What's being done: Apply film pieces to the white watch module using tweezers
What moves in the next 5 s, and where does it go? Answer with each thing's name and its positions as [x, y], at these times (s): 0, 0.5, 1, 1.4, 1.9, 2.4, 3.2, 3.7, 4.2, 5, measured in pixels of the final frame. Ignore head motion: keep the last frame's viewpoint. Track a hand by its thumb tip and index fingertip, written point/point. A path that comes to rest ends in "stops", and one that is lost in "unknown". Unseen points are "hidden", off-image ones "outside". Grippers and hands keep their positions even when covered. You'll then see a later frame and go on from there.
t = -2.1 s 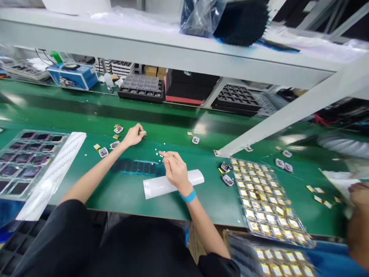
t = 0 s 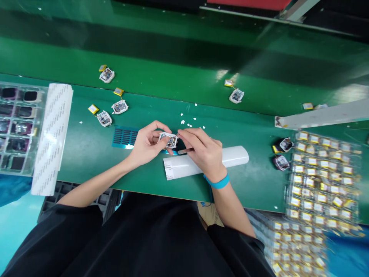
white watch module with yellow battery: [169, 141] [168, 141] [165, 140] [168, 140] [167, 168] [162, 174] [161, 170] [178, 176] [187, 180] [185, 179]
metal tweezers: [186, 151] [188, 147] [190, 142] [190, 135] [209, 153] [196, 160] [198, 160] [223, 174] [230, 181] [228, 182]
left hand: [177, 138]/[169, 135] [172, 138]/[170, 135] [171, 138]/[168, 136] [174, 142]/[167, 134] [172, 167]/[175, 166] [164, 172]/[168, 169] [163, 170]/[167, 168] [185, 182]/[187, 167] [192, 191]/[194, 170] [192, 189]/[193, 169]
right hand: [187, 136]/[176, 133] [178, 141]/[171, 132] [172, 136]/[169, 135] [173, 135]/[171, 137] [215, 139]/[192, 151] [188, 157]/[181, 161] [191, 157]/[181, 162] [219, 169]/[203, 170] [223, 175]/[205, 175] [219, 175]/[201, 174]

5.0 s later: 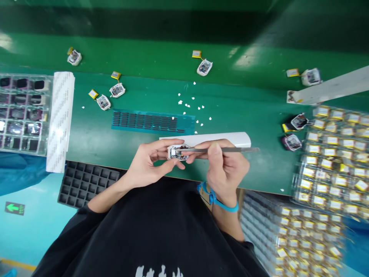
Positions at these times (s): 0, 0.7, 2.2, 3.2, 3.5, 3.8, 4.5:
white watch module with yellow battery: [178, 152] [178, 136] [154, 93] [155, 96] [155, 96] [155, 96] [159, 94]
metal tweezers: [218, 150] [198, 132] [182, 125] [181, 127] [182, 129] [182, 129] [186, 127]
left hand: [183, 160]/[186, 143] [173, 135]/[180, 136] [160, 99]/[150, 105] [163, 103]/[153, 108] [163, 103]/[153, 108] [164, 104]/[155, 108] [166, 96]/[158, 88]
right hand: [209, 145]/[192, 145] [201, 132]/[190, 131] [177, 122]/[167, 115] [176, 125]/[164, 118] [175, 125]/[164, 121] [176, 126]/[164, 123] [178, 122]/[171, 113]

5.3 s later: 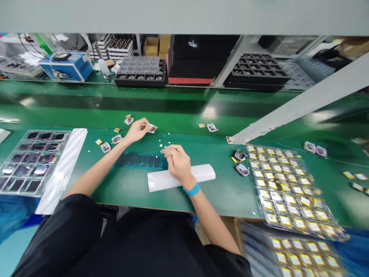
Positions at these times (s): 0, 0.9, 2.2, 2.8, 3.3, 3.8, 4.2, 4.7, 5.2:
white watch module with yellow battery: [150, 128] [148, 154] [147, 152] [148, 155] [149, 156] [149, 157] [148, 155] [147, 156] [152, 180]
metal tweezers: [168, 155] [164, 165] [169, 159] [165, 163] [164, 163] [164, 164] [163, 167] [166, 159] [181, 168]
left hand: [155, 126]/[149, 128] [155, 157]/[158, 151] [159, 155]/[157, 156] [160, 157]/[157, 159] [158, 160]/[154, 157] [157, 160]/[155, 157] [155, 159]/[155, 157] [155, 158]/[152, 158] [156, 186]/[158, 186]
right hand: [168, 152]/[162, 155] [159, 156]/[156, 155] [158, 158]/[157, 157] [167, 156]/[157, 151] [165, 157]/[156, 155] [164, 158]/[155, 156] [165, 159]/[154, 156] [156, 156]/[155, 156] [176, 156]/[166, 169]

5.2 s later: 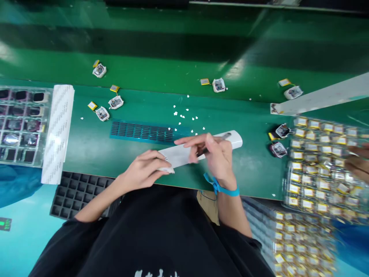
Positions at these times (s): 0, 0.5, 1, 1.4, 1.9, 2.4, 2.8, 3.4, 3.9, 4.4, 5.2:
white watch module with yellow battery: [167, 169] [160, 170] [160, 169] [160, 168] [159, 166] [156, 164] [156, 163] [151, 161] [164, 159] [164, 160] [168, 146]
metal tweezers: [209, 150] [189, 153] [189, 153] [194, 151] [193, 152] [187, 153] [184, 154] [195, 151] [196, 153] [194, 155] [192, 144]
white glossy film backing sheet: [200, 150] [199, 157] stops
left hand: [169, 167]/[171, 167] [160, 171]/[165, 169] [160, 169]/[165, 169] [159, 169]/[165, 167] [159, 168]/[166, 165] [159, 164]/[163, 163] [159, 163]/[161, 162] [156, 159]/[157, 159] [170, 167]/[174, 152] [170, 168]/[173, 152] [168, 144]/[174, 144]
right hand: [204, 133]/[183, 148] [178, 150]/[176, 155] [179, 151]/[174, 154] [186, 148]/[179, 153] [185, 149]/[179, 154] [177, 149]/[172, 158] [176, 151]/[170, 154] [187, 146]/[179, 154] [186, 148]/[175, 151] [184, 149]/[173, 152] [189, 144]/[182, 142]

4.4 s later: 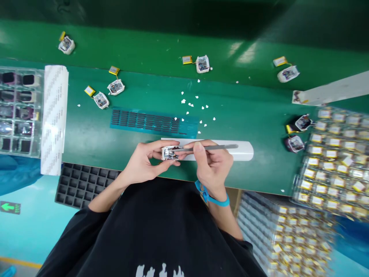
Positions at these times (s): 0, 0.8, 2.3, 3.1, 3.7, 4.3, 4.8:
white watch module with yellow battery: [170, 153] [174, 139] [173, 95] [163, 105] [166, 109] [165, 110] [166, 106]
metal tweezers: [206, 148] [201, 136] [247, 113] [189, 139] [199, 127] [200, 131] [207, 130]
left hand: [177, 162]/[180, 145] [174, 136]/[180, 137] [172, 97]/[174, 100] [171, 104]/[152, 110] [173, 108]/[157, 113] [173, 108]/[156, 114] [170, 110]/[171, 106]
right hand: [194, 142]/[181, 145] [198, 136]/[190, 134] [229, 106]/[230, 87] [178, 133]/[171, 128] [185, 123]/[182, 110] [190, 124]/[183, 113] [197, 126]/[192, 117]

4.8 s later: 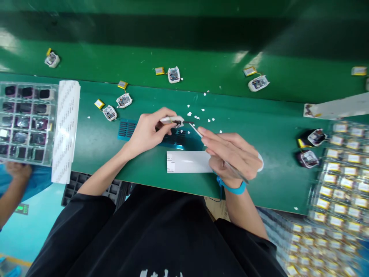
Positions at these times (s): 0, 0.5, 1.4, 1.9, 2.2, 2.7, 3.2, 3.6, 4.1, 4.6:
white watch module with yellow battery: [173, 121] [178, 128] [175, 128] [176, 131] [176, 131] [177, 132] [178, 132] [177, 131] [178, 130] [172, 127]
metal tweezers: [214, 151] [208, 157] [203, 151] [206, 153] [207, 153] [207, 152] [209, 151] [209, 148] [210, 148] [212, 147]
left hand: [177, 125]/[178, 121] [186, 128]/[180, 124] [182, 127]/[179, 124] [179, 131]/[181, 128] [178, 131]/[181, 128] [180, 131]/[183, 129] [183, 125]/[183, 127] [185, 125]/[181, 126] [185, 122]/[180, 127] [182, 119]/[172, 124]
right hand: [205, 143]/[200, 138] [194, 148]/[191, 140] [191, 143]/[187, 136] [195, 142]/[187, 140] [195, 141]/[187, 139] [195, 141]/[188, 137] [196, 142]/[191, 134] [197, 140]/[191, 132] [198, 140]/[192, 131] [200, 140]/[197, 132]

